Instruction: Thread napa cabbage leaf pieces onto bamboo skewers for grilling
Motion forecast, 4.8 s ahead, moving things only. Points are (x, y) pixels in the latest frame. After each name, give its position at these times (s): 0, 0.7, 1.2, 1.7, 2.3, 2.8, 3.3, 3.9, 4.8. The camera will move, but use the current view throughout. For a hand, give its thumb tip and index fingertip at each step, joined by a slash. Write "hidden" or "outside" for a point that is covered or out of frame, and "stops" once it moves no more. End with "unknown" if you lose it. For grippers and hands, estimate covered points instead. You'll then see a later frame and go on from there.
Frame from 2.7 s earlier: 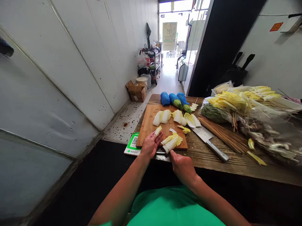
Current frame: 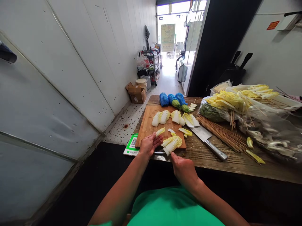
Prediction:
bamboo skewer with cabbage pieces: (172, 144) (171, 143) (170, 142) (168, 137) (185, 137) (170, 139) (169, 142) stops
small cabbage sliver: (168, 141) (167, 140) (166, 139) (165, 133) (183, 133) (168, 137) (165, 140) (166, 141) (166, 139)
small yellow cabbage piece: (160, 132) (160, 131) (160, 132) (162, 130) (180, 129) (164, 134) (162, 138) (162, 138) (162, 136)
long white cabbage leaf: (156, 119) (156, 119) (156, 119) (156, 119) (157, 126) (159, 133) stops
right hand: (176, 161)/(171, 153) (173, 159)/(169, 151) (172, 158)/(168, 150) (170, 152)/(166, 145) (186, 149)/(183, 144) (176, 155)/(171, 148) (175, 158)/(169, 151) (175, 159)/(170, 153) (173, 159)/(168, 150)

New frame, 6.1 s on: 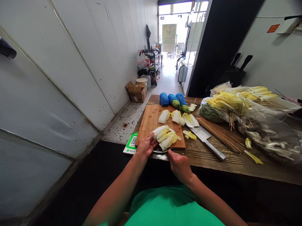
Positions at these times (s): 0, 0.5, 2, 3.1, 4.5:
bamboo skewer with cabbage pieces: (168, 139) (166, 135) (167, 135) (168, 135) (165, 133)
small yellow cabbage piece: (162, 134) (162, 129) (161, 129) stops
long white cabbage leaf: (160, 131) (158, 126) (158, 123) stops
left hand: (154, 134)/(154, 133) (159, 137)/(161, 136) (160, 129)/(161, 129) (158, 128)/(159, 128) (151, 124)/(158, 125)
right hand: (171, 156)/(167, 151) (165, 147)/(164, 149) (163, 144)/(162, 147) (164, 145)/(162, 148) (163, 142)/(162, 145)

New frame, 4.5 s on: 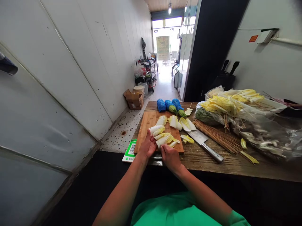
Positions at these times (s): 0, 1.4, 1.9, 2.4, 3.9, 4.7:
bamboo skewer with cabbage pieces: (163, 139) (173, 137) (253, 98) (240, 98) hidden hidden
broad pale cabbage leaf: (161, 121) (161, 121) (161, 121) (161, 121) (155, 121) (152, 126)
left hand: (150, 130)/(156, 131) (157, 130)/(156, 123) (158, 135)/(156, 132) (159, 138)/(157, 134) (156, 128)/(154, 124) (173, 122)/(179, 121)
right hand: (162, 148)/(161, 151) (198, 145)/(191, 148) (267, 103)/(255, 103) (238, 104)/(241, 105) unknown

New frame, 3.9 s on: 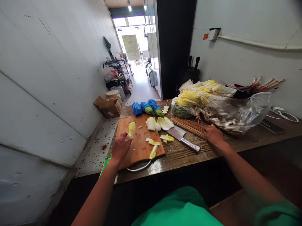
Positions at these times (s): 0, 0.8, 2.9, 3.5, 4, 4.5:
broad pale cabbage leaf: (131, 131) (129, 139) stops
yellow-tipped cabbage leaf: (151, 124) (152, 121) (141, 127) stops
yellow and white cabbage leaf: (163, 124) (163, 124) (137, 126) (136, 132) stops
wide napa cabbage leaf: (169, 122) (169, 122) (169, 122) (168, 122) (149, 131) (124, 161)
thin bamboo skewer: hidden hidden hidden (198, 127) (199, 130) (159, 150)
left hand: (131, 139)/(129, 135) (150, 127)/(157, 124) (140, 131)/(147, 126) (173, 128)/(171, 125) (144, 134)/(149, 129) (120, 166)/(115, 155)

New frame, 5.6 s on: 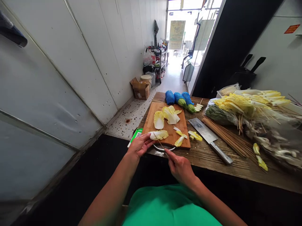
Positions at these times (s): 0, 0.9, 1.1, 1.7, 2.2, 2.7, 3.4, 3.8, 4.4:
wide napa cabbage leaf: (159, 135) (158, 134) (158, 134) (157, 133) (156, 132) (161, 133) (185, 132) (203, 134) (205, 136)
thin bamboo skewer: (161, 146) (161, 150) (161, 149) (160, 148) (159, 146) (161, 145) (178, 137) (195, 138) (198, 140)
left hand: (151, 134)/(150, 132) (151, 138)/(150, 135) (151, 137)/(151, 135) (151, 137)/(151, 136) (150, 137)/(150, 135) (154, 133)/(157, 134) (167, 132)/(166, 131) (181, 122)/(176, 117) (180, 123)/(179, 120)
right hand: (171, 159)/(164, 149) (175, 166)/(167, 156) (174, 165)/(167, 156) (171, 164)/(165, 154) (168, 161)/(163, 152) (166, 154)/(163, 152) (182, 148)/(177, 143) (200, 148)/(194, 145) (203, 149)/(196, 146)

